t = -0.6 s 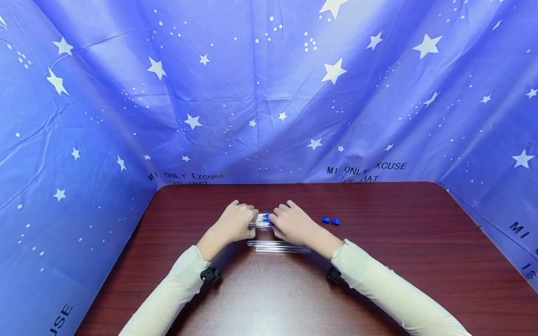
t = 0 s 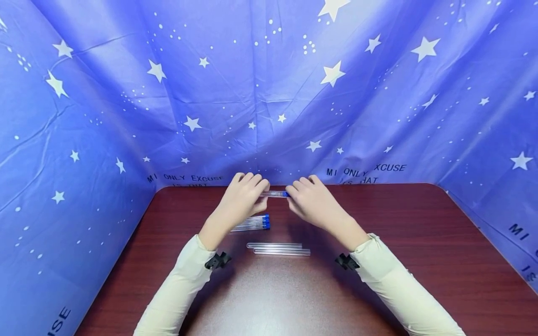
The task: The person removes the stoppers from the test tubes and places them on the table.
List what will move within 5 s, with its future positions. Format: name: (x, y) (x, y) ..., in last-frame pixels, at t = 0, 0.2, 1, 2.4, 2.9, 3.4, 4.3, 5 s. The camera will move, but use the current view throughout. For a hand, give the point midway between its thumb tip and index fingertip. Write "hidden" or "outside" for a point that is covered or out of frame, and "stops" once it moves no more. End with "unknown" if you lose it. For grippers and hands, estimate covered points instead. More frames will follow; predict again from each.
clear test tube: (272, 194) (280, 187) (290, 184) (291, 185) (288, 186) stops
blue stopper: (285, 194) (294, 187) (305, 183) (306, 186) (303, 187) stops
left hand: (271, 193) (278, 185) (288, 181) (291, 183) (289, 183) stops
right hand: (297, 196) (304, 188) (315, 184) (316, 187) (313, 189) stops

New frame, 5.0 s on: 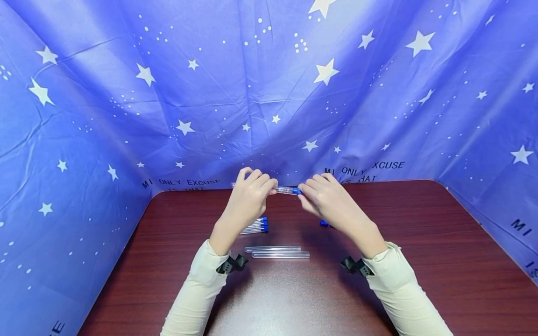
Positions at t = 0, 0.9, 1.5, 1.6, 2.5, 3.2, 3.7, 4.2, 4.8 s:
left hand: (281, 185) (287, 188) (287, 191) (287, 191) (291, 191) (288, 191) (283, 190) stops
right hand: (308, 193) (310, 189) (310, 196) (310, 197) (312, 203) (313, 203) (307, 198) (307, 192) (308, 194)

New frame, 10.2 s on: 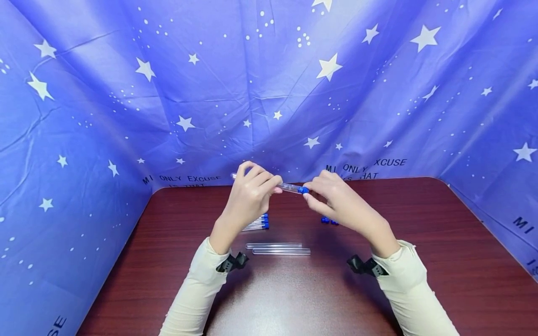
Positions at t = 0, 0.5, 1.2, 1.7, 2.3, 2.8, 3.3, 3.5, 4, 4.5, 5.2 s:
clear test tube: (287, 188) (284, 187) (284, 185) (285, 183) (284, 183) (283, 182) (282, 182) (284, 183) (285, 184) (284, 191) (278, 209)
blue stopper: (303, 190) (300, 187) (301, 187) (303, 184) (302, 183) (303, 182) (304, 180) (306, 180) (307, 178) (313, 177) (314, 191)
left hand: (289, 184) (284, 182) (285, 181) (286, 181) (284, 180) (282, 180) (282, 181) (284, 182) (286, 183) (286, 192) (280, 212)
right hand: (312, 197) (313, 187) (311, 190) (314, 184) (313, 184) (315, 182) (316, 181) (317, 180) (318, 180) (322, 180) (325, 194)

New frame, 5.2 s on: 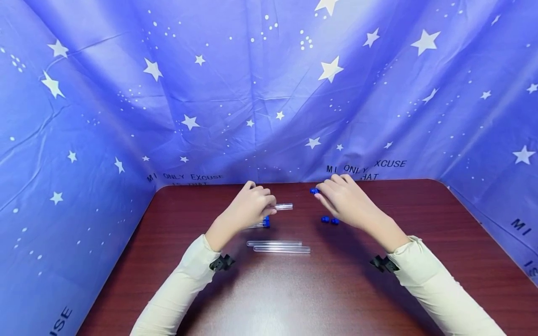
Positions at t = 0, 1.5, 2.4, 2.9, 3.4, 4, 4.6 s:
clear test tube: (279, 207) (276, 228) (273, 236) (274, 236) (273, 238) (265, 240) (265, 240)
blue stopper: (314, 190) (324, 221) (325, 229) (326, 229) stops
left hand: (281, 210) (282, 228) (281, 235) stops
right hand: (325, 194) (336, 224) (337, 229) stops

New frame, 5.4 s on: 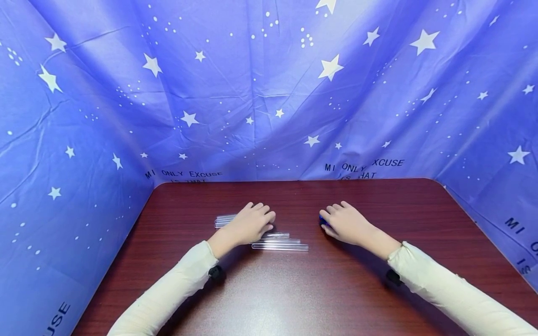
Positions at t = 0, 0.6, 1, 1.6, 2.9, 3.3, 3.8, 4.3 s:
clear test tube with blue stopper: hidden (256, 223) (256, 223) (256, 223) (255, 225) (256, 222) (262, 215) (272, 197)
left hand: (278, 225) (263, 216) (260, 219) (257, 223) (255, 228) (257, 224) (262, 219) (271, 198)
right hand: (331, 221) (297, 212) (282, 216) (276, 221) (275, 226) (279, 221) (284, 216) (295, 197)

